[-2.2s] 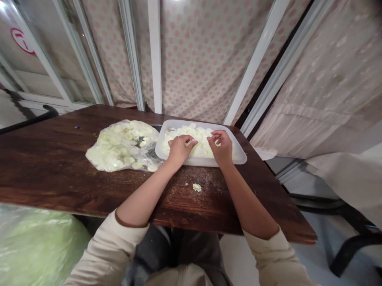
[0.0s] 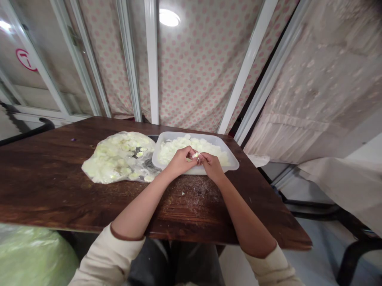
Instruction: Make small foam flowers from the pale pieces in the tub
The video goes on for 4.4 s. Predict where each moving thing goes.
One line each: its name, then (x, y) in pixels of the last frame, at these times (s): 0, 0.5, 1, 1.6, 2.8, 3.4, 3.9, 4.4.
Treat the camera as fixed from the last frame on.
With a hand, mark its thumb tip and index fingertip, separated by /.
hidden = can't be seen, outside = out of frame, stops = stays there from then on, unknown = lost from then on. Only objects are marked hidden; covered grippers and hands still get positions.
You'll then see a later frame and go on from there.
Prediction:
small pale foam flower: (196, 156) (184, 151) (193, 157) (196, 155) stops
left hand: (197, 159)/(195, 158) (185, 153)/(184, 151) (193, 161)/(193, 159) (196, 159)/(196, 156) (195, 159)/(193, 157) (194, 159)/(192, 159) (194, 157)/(194, 157) (197, 157)/(197, 161)

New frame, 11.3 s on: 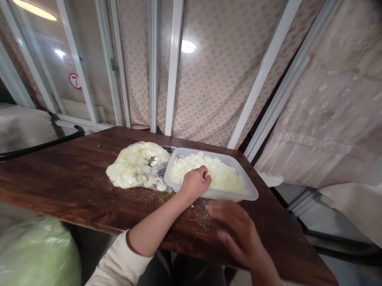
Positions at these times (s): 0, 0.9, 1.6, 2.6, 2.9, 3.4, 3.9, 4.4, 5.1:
left hand: (207, 176)/(207, 176) (212, 172)/(211, 178) (211, 170)/(208, 181) (207, 167)/(203, 175) (206, 166)/(201, 175) (208, 166)/(201, 175) (205, 167)/(205, 173) (217, 174)/(211, 181) (215, 173)/(211, 180)
right hand: (214, 224)/(208, 211) (213, 173)/(213, 182) (211, 173)/(211, 178) (221, 166)/(221, 174) (222, 166)/(224, 175) (220, 166)/(220, 174) (216, 169)/(216, 172) (214, 170)/(218, 179) (213, 172)/(216, 179)

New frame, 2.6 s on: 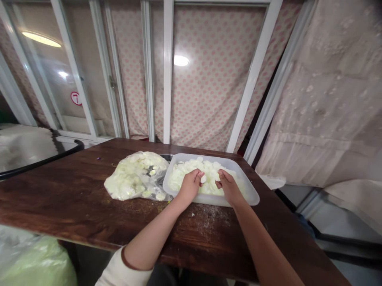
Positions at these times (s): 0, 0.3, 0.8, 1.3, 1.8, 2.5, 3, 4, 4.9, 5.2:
small pale foam flower: (203, 180) (202, 178) (202, 178) (202, 178) (210, 179) (211, 182) (212, 184) (210, 183) stops
left hand: (204, 173)/(201, 181) (203, 172)/(199, 181) (205, 172)/(199, 181) (203, 173)/(203, 179) (214, 180)/(209, 186) (213, 178)/(210, 186) (212, 177)/(211, 188) (211, 176)/(211, 184) (211, 177)/(214, 183) (205, 174)/(206, 178)
right hand: (218, 170)/(220, 179) (219, 170)/(222, 179) (218, 171)/(218, 179) (214, 174)/(214, 178) (212, 175)/(216, 185) (211, 177)/(214, 185) (210, 176)/(214, 185) (211, 177)/(216, 186) (213, 174)/(219, 184) (216, 172)/(217, 181)

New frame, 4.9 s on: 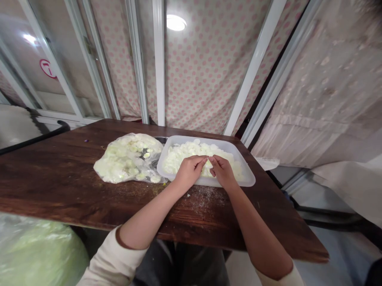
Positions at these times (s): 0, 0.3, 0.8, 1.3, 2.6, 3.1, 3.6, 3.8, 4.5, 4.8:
left hand: (207, 160)/(210, 166) (201, 157)/(202, 161) (206, 161)/(202, 163) (212, 167)/(210, 163) (205, 160)/(206, 161) (204, 157)/(206, 158) (206, 161)/(207, 162) (205, 160)/(206, 156) (202, 159)/(204, 153) (202, 158)/(204, 154)
right hand: (209, 157)/(215, 167) (212, 155)/(214, 164) (209, 157)/(216, 166) (207, 160)/(219, 168) (205, 162)/(212, 166) (205, 162)/(207, 165) (205, 163)/(206, 157) (206, 162)/(206, 166) (204, 163)/(204, 165) (203, 164)/(203, 165)

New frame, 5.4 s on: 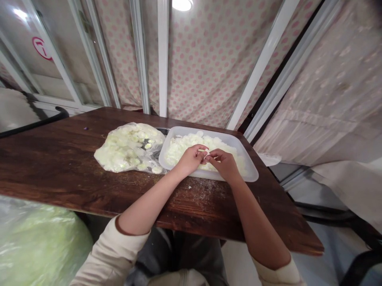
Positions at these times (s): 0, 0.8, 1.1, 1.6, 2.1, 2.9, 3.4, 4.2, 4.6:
left hand: (207, 152)/(209, 150) (207, 152)/(206, 150) (207, 152)/(205, 150) (208, 151)/(204, 150) (212, 154)/(207, 157) (210, 155)/(206, 160) (208, 156)/(206, 158) (213, 153)/(208, 162) (209, 153)/(205, 162)
right hand: (207, 157)/(207, 158) (207, 157)/(207, 158) (207, 157)/(207, 158) (208, 156)/(207, 157) (212, 152)/(211, 156) (213, 151)/(213, 158) (209, 155)/(208, 161) (212, 152)/(213, 161) (212, 153)/(212, 158)

